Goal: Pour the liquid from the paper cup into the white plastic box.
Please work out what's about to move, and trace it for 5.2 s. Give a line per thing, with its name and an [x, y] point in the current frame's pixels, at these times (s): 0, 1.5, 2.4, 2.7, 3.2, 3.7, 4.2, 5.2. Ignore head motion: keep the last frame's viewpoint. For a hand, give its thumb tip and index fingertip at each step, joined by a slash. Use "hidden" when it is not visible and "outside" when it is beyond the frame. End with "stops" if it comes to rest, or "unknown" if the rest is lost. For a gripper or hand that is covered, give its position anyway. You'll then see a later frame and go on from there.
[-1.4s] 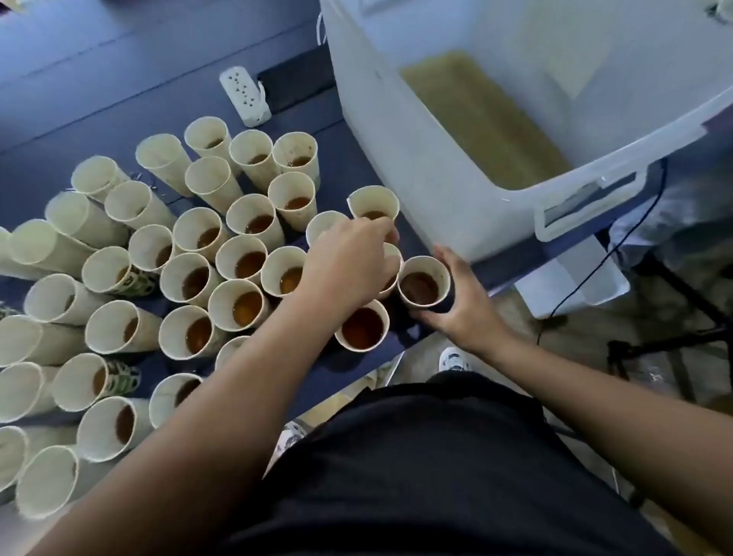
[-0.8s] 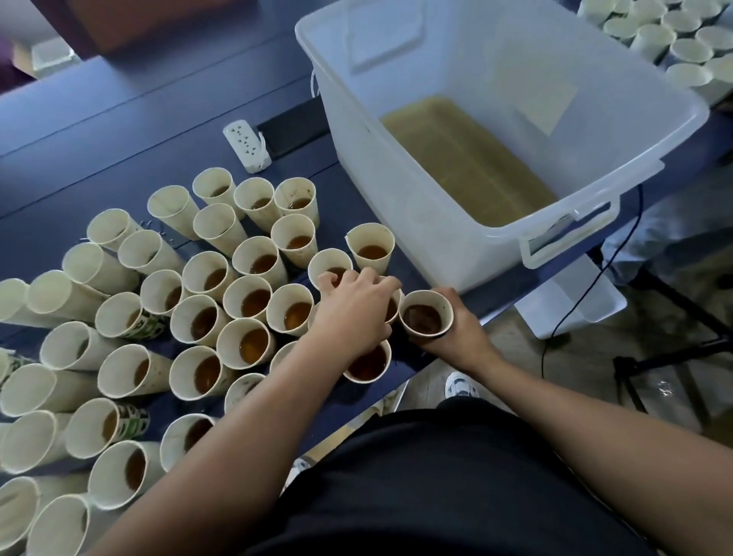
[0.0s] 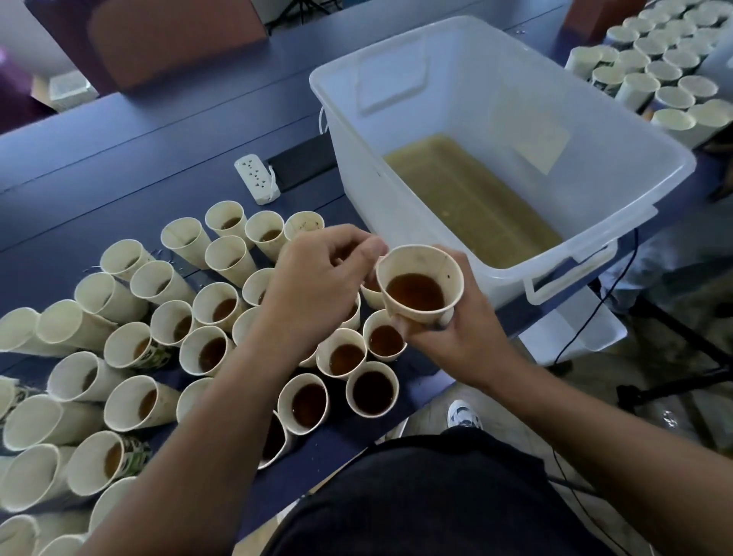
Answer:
patterned paper cup: [420, 287] [477, 192] [442, 282] [438, 351] [434, 341] stops
white paper cup with pinched rim: [372, 289] [372, 289] [372, 289] [372, 289] [372, 289] [372, 289] [372, 289] [382, 214]
left hand: [375, 237]/[387, 253] [378, 229]/[405, 174] [384, 234]/[408, 179] [376, 231]/[404, 178] [375, 235]/[404, 179] [347, 244]/[357, 225] [341, 266]/[348, 271] [350, 175]/[350, 195]
right hand: [393, 321]/[420, 254] [498, 209]/[479, 167] [443, 333]/[435, 254] [428, 385]/[438, 333] [426, 365]/[436, 323] [460, 372]/[467, 371] [431, 341]/[425, 325] [342, 252]/[381, 186]

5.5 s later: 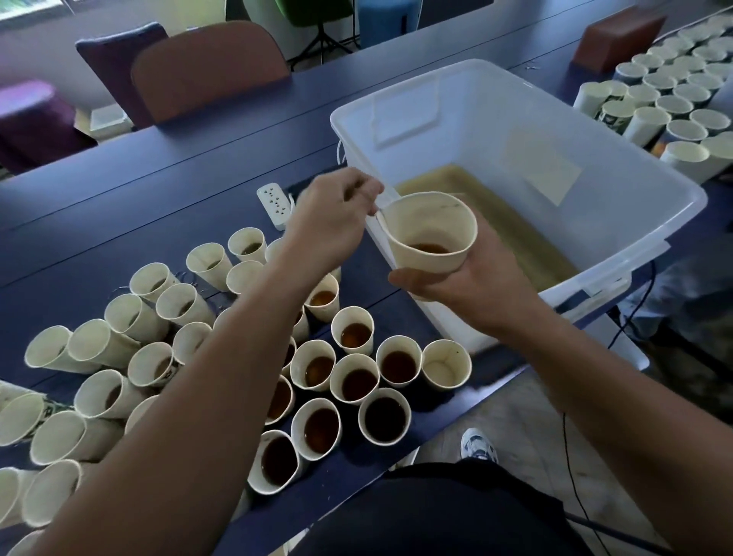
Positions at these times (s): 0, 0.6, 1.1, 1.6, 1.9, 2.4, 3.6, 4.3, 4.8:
white paper cup with pinched rim: [429, 233] [490, 226] [485, 233] [478, 236] [480, 235] [506, 191] [384, 294] [396, 307] [396, 307]
white paper cup: [353, 330] [353, 330] [353, 330] [353, 330] [353, 330] [353, 330] [353, 330] [340, 332] [328, 299]
left hand: [373, 178]/[382, 190] [442, 248]/[421, 207] [440, 246]/[420, 204] [440, 249]/[420, 207] [441, 248]/[421, 206] [443, 239]/[431, 199] [327, 324]/[325, 324] [320, 323]/[319, 329] [311, 288]/[307, 297]
right hand: [391, 276]/[415, 213] [483, 262]/[498, 206] [491, 257]/[493, 213] [493, 251]/[474, 209] [493, 248]/[479, 209] [491, 215]/[533, 159] [376, 307]/[396, 273] [378, 312]/[387, 252] [350, 319]/[363, 252]

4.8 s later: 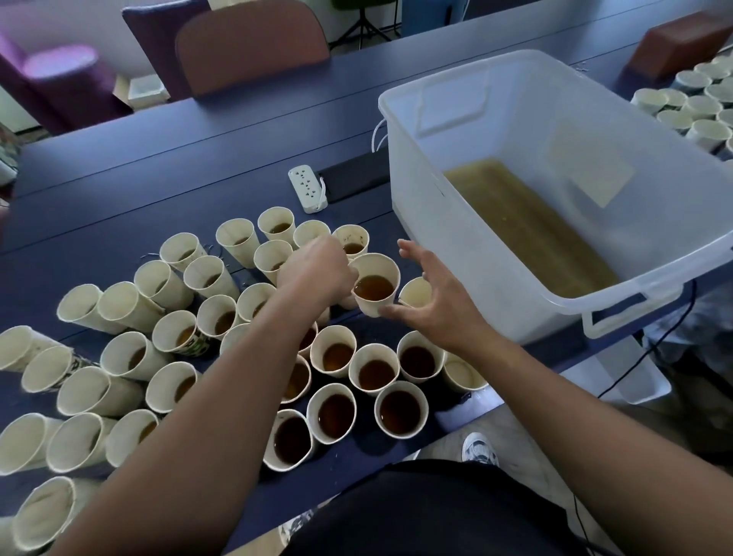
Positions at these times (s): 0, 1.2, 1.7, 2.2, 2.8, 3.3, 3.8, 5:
white paper cup: [374, 283] [535, 148] [538, 182] [524, 193] [519, 207] [521, 209] [522, 187] [380, 312]
left hand: [341, 273]/[336, 281] [470, 212]/[457, 186] [491, 237]/[455, 188] [493, 239]/[457, 191] [493, 240]/[455, 194] [494, 239]/[456, 195] [478, 230]/[454, 203] [355, 293]/[353, 294]
right hand: [378, 308]/[397, 243] [494, 196]/[534, 137] [512, 220]/[544, 175] [514, 228]/[534, 183] [520, 225]/[529, 189] [541, 217]/[528, 185] [519, 214]/[537, 174] [427, 332]/[437, 332]

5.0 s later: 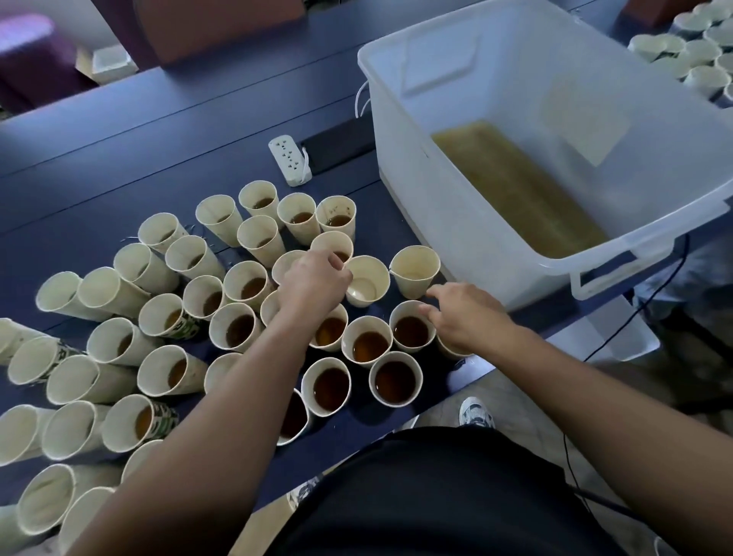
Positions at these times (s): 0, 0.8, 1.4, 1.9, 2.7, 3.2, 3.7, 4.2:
white paper cup with creased rim: [412, 326] [413, 307] [402, 289] [445, 195] [530, 130] [518, 149] [512, 165] [506, 175]
left hand: [343, 266]/[341, 266] [355, 273]/[357, 271] [367, 263]/[357, 290] [389, 167]/[389, 210] [474, 184]/[440, 138] [483, 194]/[439, 145] stops
right hand: [418, 301]/[429, 301] [434, 282]/[443, 298] [422, 241]/[408, 253] [389, 240]/[443, 162] [513, 167]/[535, 104] [508, 186]/[524, 128] [500, 195]/[517, 144] [506, 196]/[510, 147]

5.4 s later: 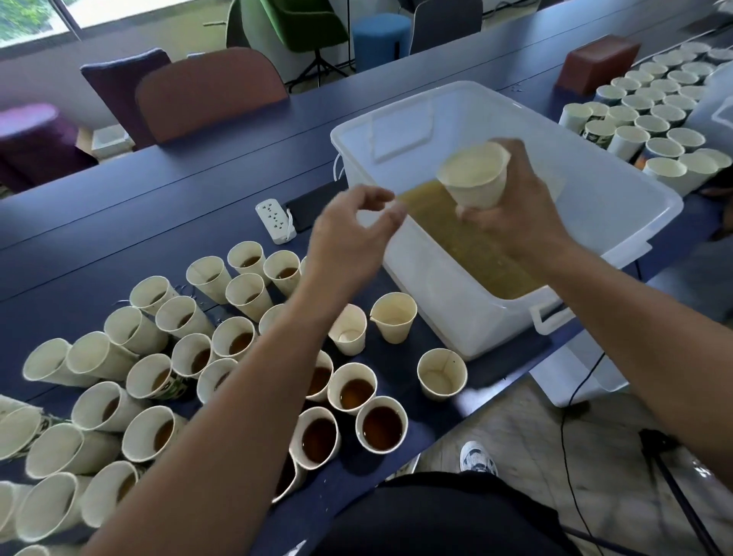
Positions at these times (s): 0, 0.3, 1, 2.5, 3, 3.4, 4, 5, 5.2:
white paper cup with creased rim: [474, 177] [400, 216] [381, 336] [400, 353] stops
white paper cup: [353, 389] [353, 389] [353, 389] [350, 342] [375, 262] [435, 196] [483, 203] [481, 221] [479, 222]
left hand: [403, 203]/[395, 198] [342, 210]/[348, 221] [343, 322]/[345, 330] [321, 321]/[318, 335] [339, 235]/[343, 253] [362, 177]/[361, 201] [421, 236]/[395, 201] [435, 241]/[408, 206] [436, 241]/[409, 207]
right hand: [457, 206]/[486, 150] [387, 259]/[404, 190] [386, 313]/[384, 310] [400, 343]/[379, 308] [350, 301]/[381, 240] [411, 229]/[442, 177] [476, 231]/[497, 189] [483, 237]/[483, 202] [483, 237]/[484, 193]

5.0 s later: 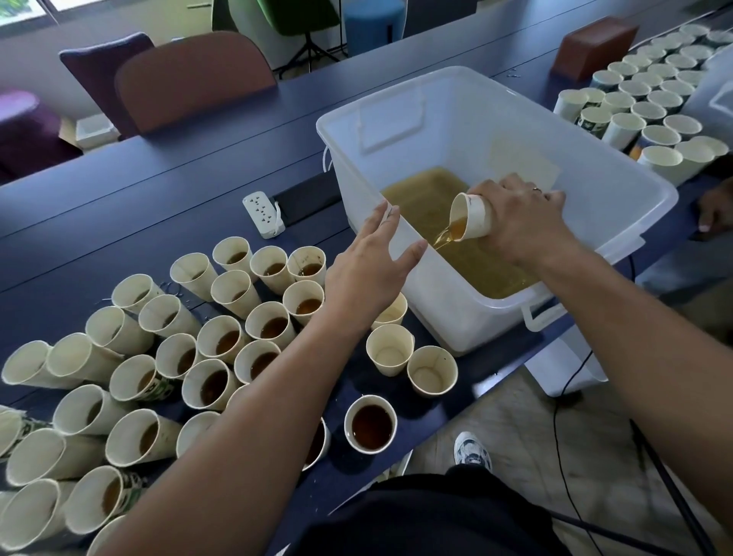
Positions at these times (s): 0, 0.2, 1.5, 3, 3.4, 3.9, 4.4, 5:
white paper cup: [470, 217] [467, 218] [461, 181] [328, 378] [327, 371] stops
speckled paper cup: [370, 424] [370, 424] [370, 424] [370, 424] [370, 424] [373, 426] [371, 379] [400, 244]
left hand: [422, 238]/[395, 202] [422, 238]/[395, 203] [405, 224]/[390, 208] [339, 400]/[329, 407] [352, 404]/[334, 410] [346, 403]/[341, 411] [344, 361]/[326, 380] [353, 227]/[336, 254]
right hand: [472, 233]/[472, 196] [472, 233]/[473, 188] [467, 205]/[485, 154] [346, 343]/[347, 333] [350, 325]/[349, 311] [375, 333]/[362, 319] [403, 335]/[372, 324] [358, 296]/[399, 223]

